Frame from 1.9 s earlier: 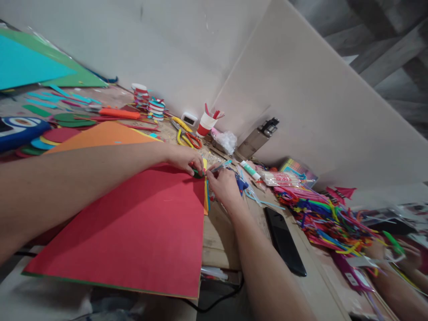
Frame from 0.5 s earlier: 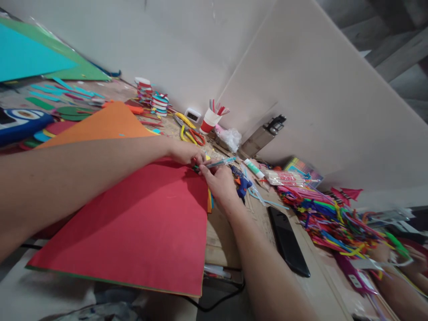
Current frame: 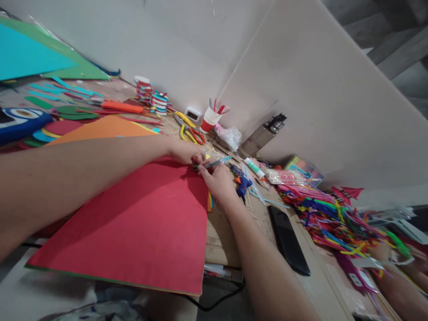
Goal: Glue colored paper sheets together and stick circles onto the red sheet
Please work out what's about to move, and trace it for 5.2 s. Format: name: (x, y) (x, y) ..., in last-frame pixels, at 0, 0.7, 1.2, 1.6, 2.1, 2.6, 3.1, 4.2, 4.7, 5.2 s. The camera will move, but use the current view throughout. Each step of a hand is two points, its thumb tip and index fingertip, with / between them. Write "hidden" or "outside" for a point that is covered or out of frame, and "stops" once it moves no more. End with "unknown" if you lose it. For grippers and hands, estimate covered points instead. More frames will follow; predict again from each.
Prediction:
small dark green paper circle: (197, 169) (199, 170) (197, 168) (196, 167) (199, 169) (202, 170) (202, 170) (201, 168) (200, 153) (199, 175)
light blue pen: (217, 162) (226, 162) (225, 163) (216, 162) (223, 162) (227, 163) (223, 163) (233, 162) stops
left hand: (193, 165)/(195, 174) (193, 165)/(202, 174) (193, 163)/(200, 174) (193, 162)/(198, 169) (197, 168)/(203, 173) (197, 171)/(207, 174) (197, 171)/(205, 175) (197, 170)/(209, 162) (205, 153)/(202, 153) (202, 175)/(206, 173)
right hand: (201, 167)/(197, 169) (208, 169)/(206, 174) (204, 166)/(202, 168) (199, 165)/(195, 167) (206, 166)/(202, 169) (211, 168)/(209, 174) (209, 169)/(206, 174) (218, 164)/(214, 168) stops

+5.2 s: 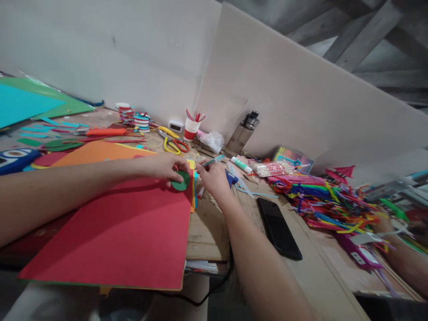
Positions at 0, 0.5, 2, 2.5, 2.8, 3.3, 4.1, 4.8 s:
small dark green paper circle: (180, 180) (181, 190) stops
light blue pen: (211, 162) (212, 163) (212, 164) (210, 163) (210, 163) (202, 168) (211, 164) (211, 163)
left hand: (182, 179)/(187, 177) (178, 198)/(182, 196) (177, 200)/(181, 196) (178, 197)/(185, 196) (177, 200)/(185, 196) stops
right hand: (199, 166)/(196, 169) (199, 166)/(196, 170) (197, 167)/(195, 170) (195, 166)/(192, 169) (195, 167)/(193, 170) (187, 172)/(186, 176) (193, 165)/(192, 170) (194, 166)/(192, 171)

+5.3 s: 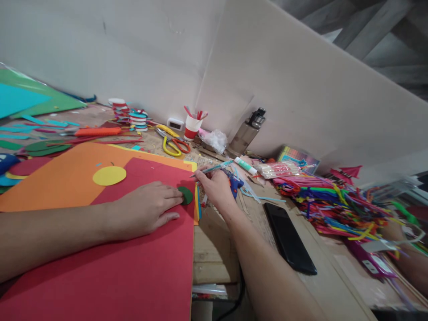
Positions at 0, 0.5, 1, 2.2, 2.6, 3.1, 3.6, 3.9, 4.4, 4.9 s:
light blue pen: (215, 168) (206, 172) (203, 174) (205, 172) (205, 175) (203, 175) (201, 176) (200, 175) (197, 176) (196, 178)
left hand: (178, 212)/(184, 203) (179, 212)/(184, 205) (178, 212)/(184, 204) (179, 214)/(187, 203) (180, 215)/(188, 202) (181, 219)/(190, 203) (178, 220)/(187, 205) (175, 223)/(187, 206) (173, 211)/(183, 205) (165, 196)/(174, 205)
right hand: (197, 171)/(195, 178) (189, 178)/(188, 183) (188, 179)/(187, 184) (194, 181)/(192, 187) (195, 183)/(193, 189) (194, 188)/(195, 196) (189, 192)/(190, 198) (188, 193)/(191, 201) (185, 193)/(192, 203) (179, 193)/(183, 202)

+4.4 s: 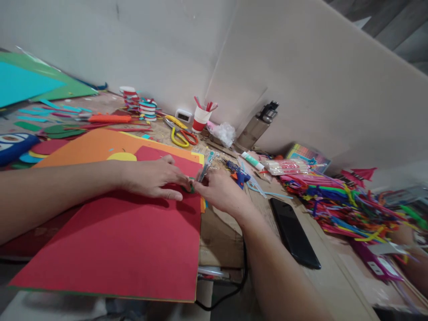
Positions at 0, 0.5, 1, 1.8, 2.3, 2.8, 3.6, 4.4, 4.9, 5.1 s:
light blue pen: (207, 166) (205, 168) (206, 168) (218, 165) (217, 164) (209, 164) (209, 164) (214, 163) (207, 165) (206, 166)
left hand: (182, 198)/(191, 194) (174, 183)/(183, 192) (172, 184)/(186, 193) (172, 191)/(192, 195) (174, 196)/(192, 197) (179, 204)/(189, 196) (177, 201)/(188, 195) stops
right hand: (194, 182)/(200, 192) (188, 181)/(191, 190) (190, 183)/(191, 190) (201, 179)/(206, 189) (196, 169)/(195, 174) (191, 170)/(189, 175) (193, 169)/(191, 175) (197, 168)/(196, 173) (190, 171)/(188, 178) (188, 172)/(186, 177)

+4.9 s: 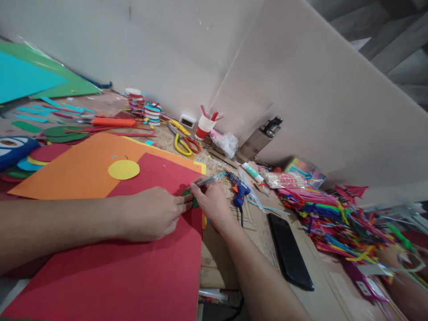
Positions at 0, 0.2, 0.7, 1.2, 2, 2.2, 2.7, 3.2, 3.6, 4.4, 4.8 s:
light blue pen: (211, 179) (209, 180) (207, 181) (219, 181) (231, 179) (213, 186) (205, 186) (206, 186) (207, 185) (214, 185) (208, 186)
left hand: (178, 217)/(190, 208) (177, 217)/(193, 208) (177, 217)/(191, 209) (179, 214)/(184, 212) (191, 187)/(196, 191) (192, 181)/(195, 195) (195, 181)/(196, 195) (193, 182)/(191, 197) (182, 193)/(188, 200) (184, 191)/(188, 195) (190, 181)/(188, 194)
right hand: (192, 185)/(190, 191) (191, 185)/(189, 191) (188, 187)/(186, 193) (199, 183)/(199, 186) (206, 180)/(204, 185) (191, 191)/(188, 196) (187, 193)/(185, 198) (188, 194)/(185, 199) (189, 198)/(186, 204) (191, 193)/(190, 197) (187, 194)/(184, 196)

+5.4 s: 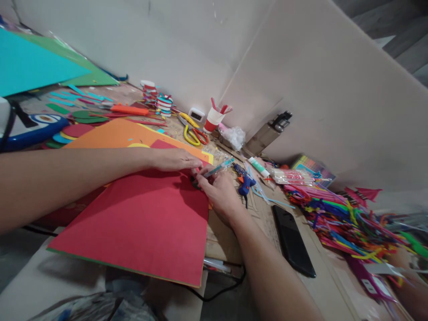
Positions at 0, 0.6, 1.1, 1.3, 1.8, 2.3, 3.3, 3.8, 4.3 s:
light blue pen: (218, 169) (236, 165) (227, 168) (225, 169) (219, 167) (215, 166) (235, 164) stops
left hand: (202, 165)/(196, 180) (198, 189)/(195, 190) (200, 215)/(203, 193) (200, 219)/(202, 192) (198, 225)/(203, 191) (199, 225)/(205, 190) (199, 212)/(201, 188) (199, 191)/(200, 191) (198, 187)/(202, 187)
right hand: (198, 177)/(196, 181) (215, 161)/(215, 166) (206, 167)/(206, 170) (205, 167)/(204, 171) (200, 169)/(198, 175) (198, 170)/(196, 176) (216, 162)/(214, 167) (216, 163)/(214, 168) (217, 163)/(214, 163)

